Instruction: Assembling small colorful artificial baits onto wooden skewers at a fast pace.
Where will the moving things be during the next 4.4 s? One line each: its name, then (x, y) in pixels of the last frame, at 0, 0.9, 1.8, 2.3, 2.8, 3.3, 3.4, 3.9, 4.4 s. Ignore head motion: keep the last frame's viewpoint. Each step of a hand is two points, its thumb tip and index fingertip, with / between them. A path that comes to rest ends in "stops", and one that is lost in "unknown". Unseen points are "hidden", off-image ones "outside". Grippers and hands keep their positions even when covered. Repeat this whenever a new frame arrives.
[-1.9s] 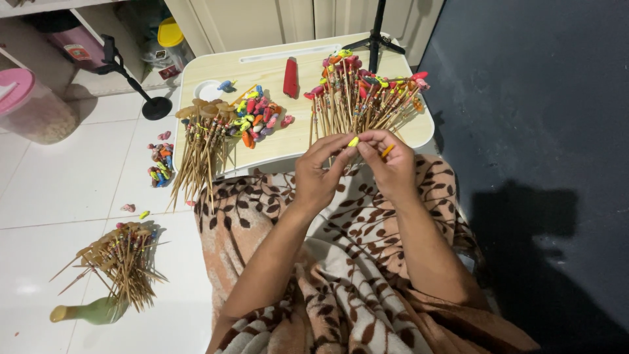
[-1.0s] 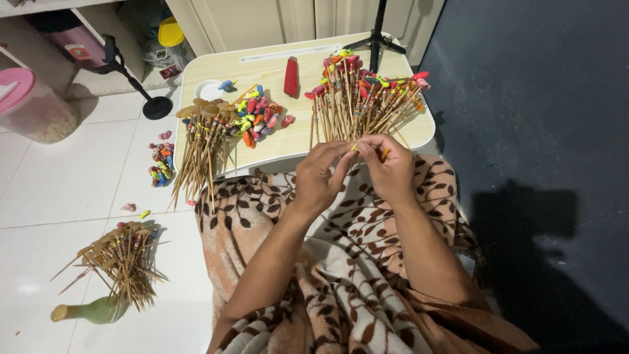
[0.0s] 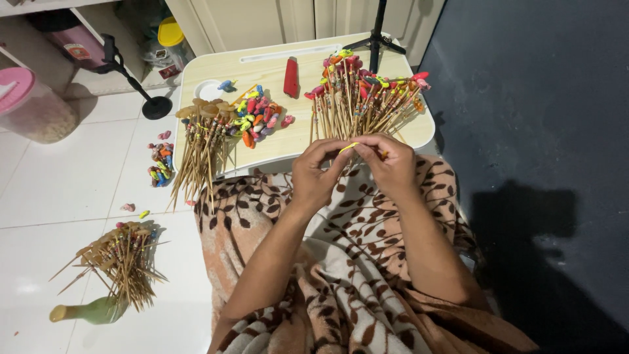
neon yellow bait: (349, 147) (349, 147) (268, 110) (265, 117) stops
short orange stick tool: (383, 154) (388, 152) (400, 145) (408, 143) (389, 115) (358, 90) (359, 91) (362, 93) (367, 97)
left hand: (351, 152)/(348, 142) (348, 155)/(344, 144) (272, 119)/(269, 117) (273, 123)/(272, 124) (319, 137)/(315, 130) (311, 136)/(309, 130) stops
right hand: (356, 148)/(353, 143) (362, 144)/(359, 141) (375, 136)/(374, 132) (384, 132)/(385, 129) (368, 116)/(368, 104) (360, 96)/(357, 92) (360, 96)/(358, 94) (363, 96)/(361, 91) (350, 96)/(361, 83)

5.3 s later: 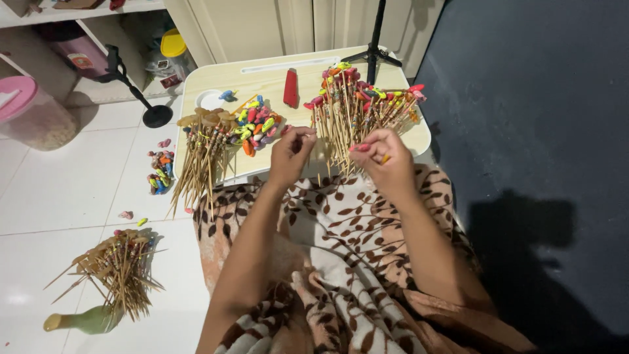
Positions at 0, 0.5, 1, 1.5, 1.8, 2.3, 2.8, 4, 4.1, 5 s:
short orange stick tool: (384, 159) (371, 168) (367, 160) (362, 152) (353, 152) (349, 150) (361, 156) (354, 156) (356, 148) (355, 163)
pink bait: (361, 148) (345, 157) (338, 153) (341, 149) (339, 150) (337, 149) (337, 150) (346, 159) (344, 153) (347, 162)
left hand: (314, 139)/(315, 134) (356, 162)/(353, 142) (341, 158)/(339, 146) (341, 157)/(338, 139) (342, 158)/(339, 141) (338, 156)/(335, 141) (339, 156)/(339, 140) (342, 155)/(348, 144) (341, 153)/(343, 140) (350, 166)/(356, 156)
right hand: (352, 153)/(369, 138) (350, 171)/(345, 143) (388, 136)/(396, 111) (355, 149)/(354, 146) (353, 152)/(352, 150) (358, 150)/(350, 147) (356, 160)/(353, 154) (365, 157)/(356, 158) (358, 156)/(359, 155) (362, 165)/(371, 172)

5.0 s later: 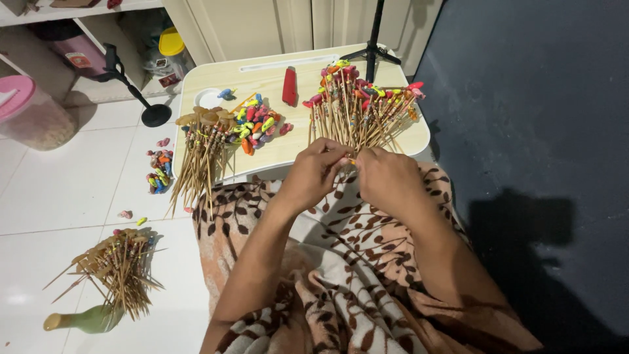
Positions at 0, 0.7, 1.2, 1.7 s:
pink bait: (345, 160) (347, 155) (349, 154) (343, 146)
beaded wooden skewer: hidden (385, 194) (398, 170) (392, 163)
left hand: (347, 164)/(354, 154) (344, 159)/(351, 147) (347, 158)/(347, 148) (345, 150)/(347, 139)
right hand: (360, 163)/(369, 170) (363, 165)/(359, 169) (356, 162)/(355, 150) (351, 155)/(354, 147)

